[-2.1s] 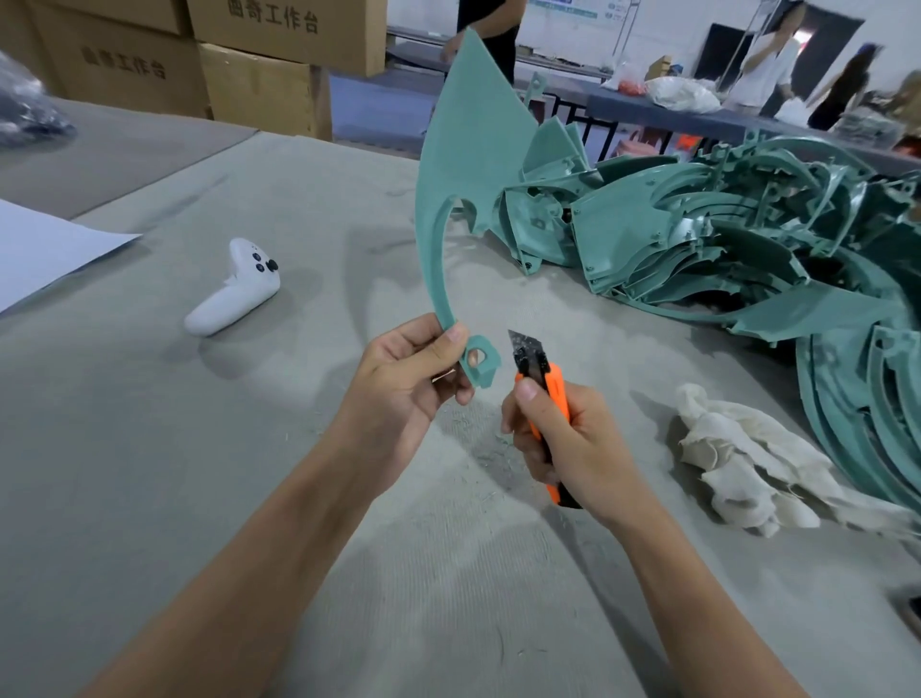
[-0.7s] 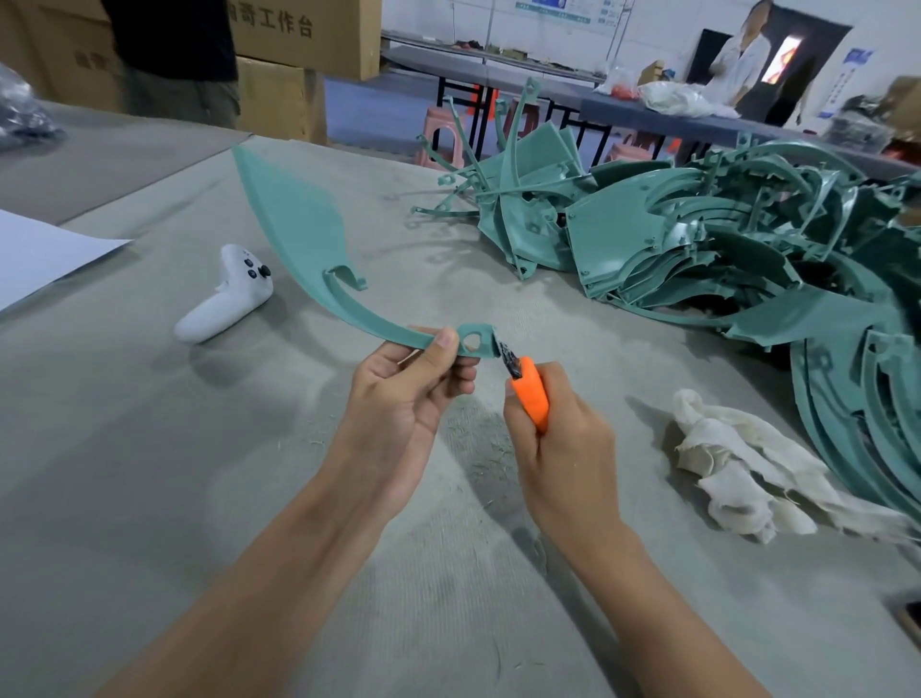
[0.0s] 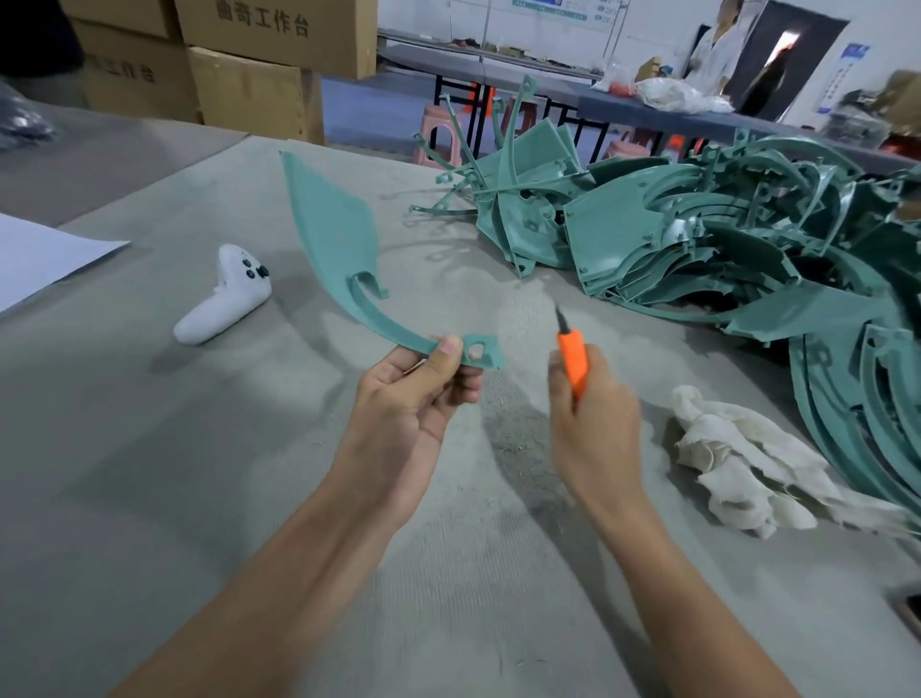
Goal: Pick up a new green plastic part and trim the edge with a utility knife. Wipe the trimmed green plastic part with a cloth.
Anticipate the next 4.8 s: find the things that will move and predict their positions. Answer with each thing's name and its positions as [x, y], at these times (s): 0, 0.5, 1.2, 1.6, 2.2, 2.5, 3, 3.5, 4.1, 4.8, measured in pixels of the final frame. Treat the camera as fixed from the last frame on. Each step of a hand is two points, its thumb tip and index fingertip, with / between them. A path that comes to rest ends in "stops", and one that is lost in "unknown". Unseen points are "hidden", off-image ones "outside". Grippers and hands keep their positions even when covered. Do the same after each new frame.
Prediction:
green plastic part with curved arm: [337, 245] [299, 168] [398, 250] [423, 254] [435, 233] [445, 214] [638, 368] [615, 377] [519, 364] [509, 378]
orange utility knife: [576, 368] hidden hidden [558, 423] [658, 412] [721, 437] stops
white cloth: [758, 468] [758, 468] [758, 468] [758, 468] [758, 468] [812, 487] [764, 211] [676, 286] [651, 289] [581, 278]
left hand: [458, 342]/[477, 352] [467, 339]/[477, 345] [466, 344]/[481, 362] [472, 355]/[481, 378] [479, 378]/[458, 384] [463, 375]/[443, 377] [502, 457]/[493, 455] [395, 294]/[455, 370] [472, 373]/[487, 374] [485, 399]/[483, 385]
right hand: [551, 357]/[551, 380] [538, 367]/[531, 396] [534, 375]/[527, 439] [527, 366]/[523, 433] [625, 380]/[641, 376] [723, 441]/[714, 439] [741, 238]/[764, 179] [595, 314]/[639, 333] [654, 282]/[621, 300] [605, 273]/[577, 343]

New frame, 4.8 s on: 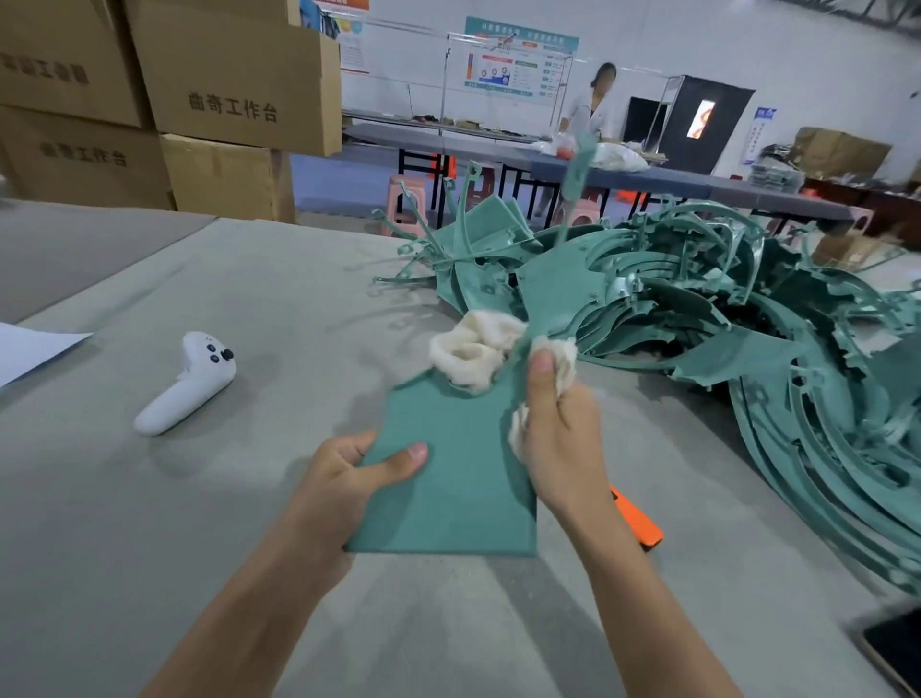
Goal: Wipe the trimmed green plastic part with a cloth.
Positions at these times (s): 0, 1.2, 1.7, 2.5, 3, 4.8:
green plastic part with curved arm: [463, 449] [419, 422] [454, 440] [459, 460] [426, 430] [449, 496]
white cloth: [504, 367] [475, 446] [569, 430] [546, 408] [503, 427] [619, 387]
left hand: [441, 472]/[441, 457] [395, 431]/[396, 419] [413, 447]/[427, 436] [418, 464]/[433, 458] [396, 439]/[408, 437] [417, 491]/[434, 477]
right hand: [539, 348]/[523, 410] [472, 391]/[480, 445] [591, 349]/[586, 426] [557, 353]/[510, 358] [504, 417]/[487, 423] [677, 323]/[629, 317]

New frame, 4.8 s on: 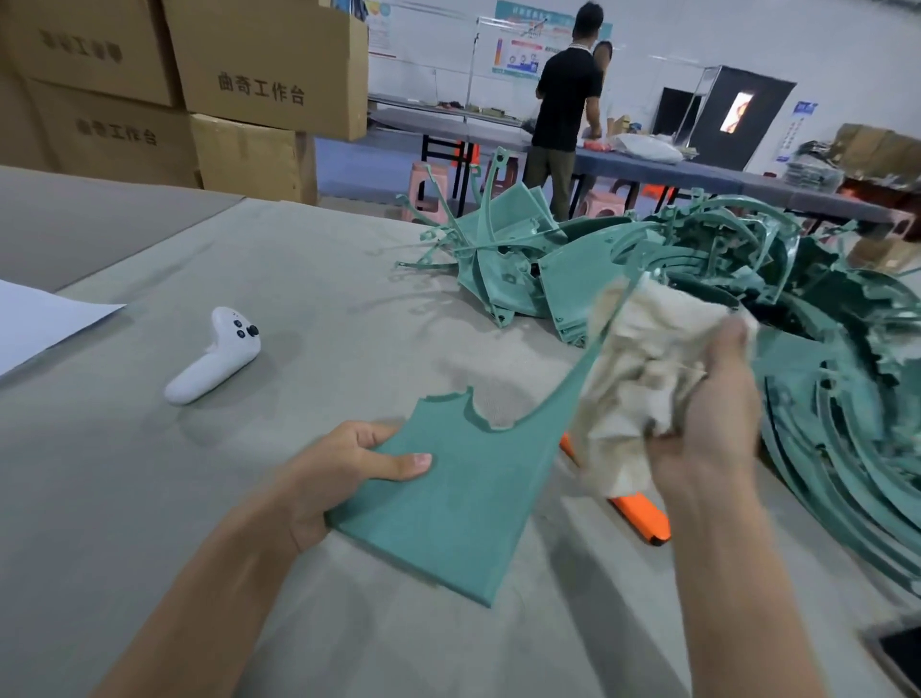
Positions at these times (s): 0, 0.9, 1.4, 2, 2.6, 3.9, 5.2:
green plastic part with curved arm: [468, 478] [470, 496] [461, 472] [491, 507] [418, 389] [413, 424] [435, 429]
white cloth: [648, 377] [589, 409] [545, 402] [672, 398] [481, 424] [496, 410] [535, 474]
left hand: [437, 471]/[453, 459] [443, 480]/[456, 480] [431, 462]/[451, 465] [466, 496]/[476, 476] [391, 395]/[398, 384] [408, 393]/[420, 378] [425, 406]/[438, 392]
right hand: [707, 317]/[657, 310] [630, 340]/[594, 350] [577, 347]/[523, 355] [735, 348]/[684, 358] [486, 385]/[470, 396] [492, 387]/[479, 397] [513, 376]/[490, 385]

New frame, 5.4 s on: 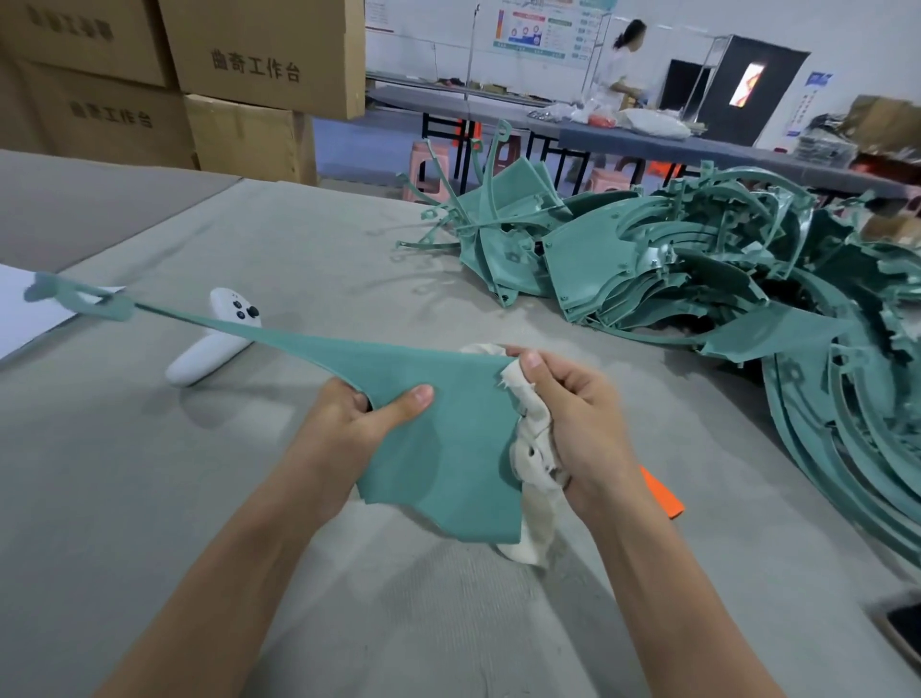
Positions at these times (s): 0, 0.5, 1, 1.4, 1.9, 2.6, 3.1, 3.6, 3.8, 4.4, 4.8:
green plastic part with curved arm: [432, 420] [379, 377] [393, 365] [376, 347] [373, 354] [436, 406] [416, 397] [382, 352] [391, 347] [404, 367] [446, 409]
white cloth: [534, 453] [500, 488] [472, 462] [444, 459] [529, 404] [538, 426] [499, 504] [432, 472] [463, 458] [694, 459] [701, 457]
left hand: [426, 392]/[438, 375] [351, 347]/[361, 336] [364, 356]/[381, 342] [335, 341]/[349, 325] [337, 336]/[352, 319] [399, 349]/[432, 368] [366, 342]/[396, 355] [306, 339]/[345, 333] [320, 334]/[351, 327] [388, 359]/[391, 335] [429, 394]/[436, 372]
right hand: [518, 351]/[487, 361] [476, 380]/[468, 424] [495, 356]/[472, 398] [463, 374]/[447, 420] [566, 335]/[546, 356] [514, 354]/[455, 383] [487, 364]/[475, 416] [457, 380]/[445, 432] [490, 360]/[477, 404] [685, 390]/[686, 394] [534, 434]/[514, 430]

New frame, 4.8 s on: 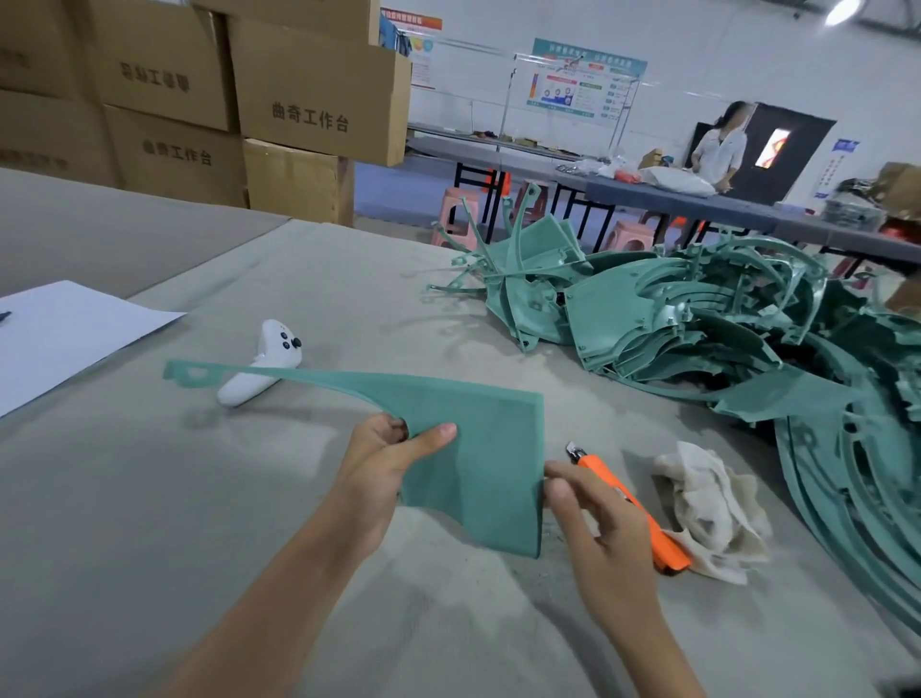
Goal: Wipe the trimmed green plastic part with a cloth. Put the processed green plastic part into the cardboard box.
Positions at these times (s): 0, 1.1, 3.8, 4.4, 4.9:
green plastic part with curved arm: [468, 446] [348, 496] hidden hidden hidden
green plastic part with curved arm: [783, 396] [783, 396] [783, 396] [786, 392] [547, 351]
left hand: [454, 431]/[460, 411] [347, 464]/[347, 453] unknown
right hand: [547, 475]/[529, 471] [560, 499]/[557, 511] unknown

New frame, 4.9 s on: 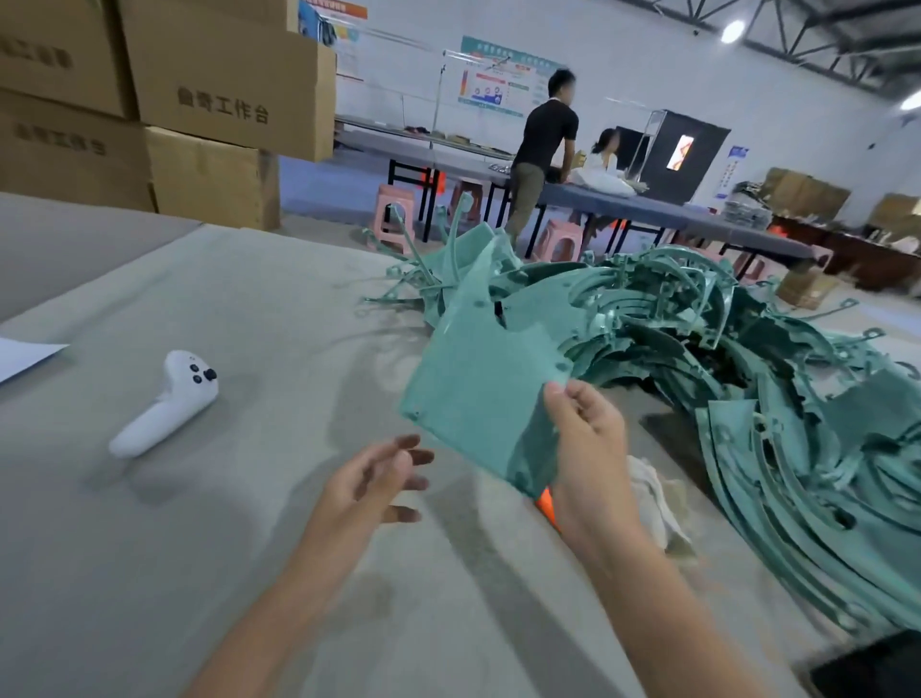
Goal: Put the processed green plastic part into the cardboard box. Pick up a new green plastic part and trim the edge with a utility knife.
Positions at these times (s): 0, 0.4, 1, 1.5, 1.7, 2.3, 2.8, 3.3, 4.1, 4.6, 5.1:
orange utility knife: [548, 504] [560, 527] [546, 483] [528, 501] [667, 487] [500, 513] [498, 478] [472, 505] [493, 482] [472, 493] [468, 507]
white cloth: [655, 511] [655, 511] [655, 511] [655, 511] [597, 550] [619, 557] stops
green plastic part with curved arm: [486, 381] [358, 409] [413, 443] [422, 443] [364, 409] [394, 425] [408, 438] [399, 437] [402, 440] [391, 431] [384, 427]
left hand: [416, 454]/[419, 450] [365, 459]/[365, 443] [406, 484]/[411, 456] [431, 490]/[435, 474] [382, 457]/[383, 441] [404, 462]/[409, 462] [406, 464]/[415, 461] [397, 463]/[407, 461] [401, 461]/[412, 469] [390, 454]/[400, 466] [384, 452]/[401, 464]
right hand: [546, 387]/[532, 404] [541, 479]/[573, 511] [523, 448]/[511, 458] [509, 455]/[487, 480] [668, 444]/[640, 447] [480, 470]/[473, 474] [476, 464]/[474, 458] [451, 491]/[448, 470] [467, 471]/[462, 460] [447, 486]/[443, 470] [442, 499]/[440, 489]

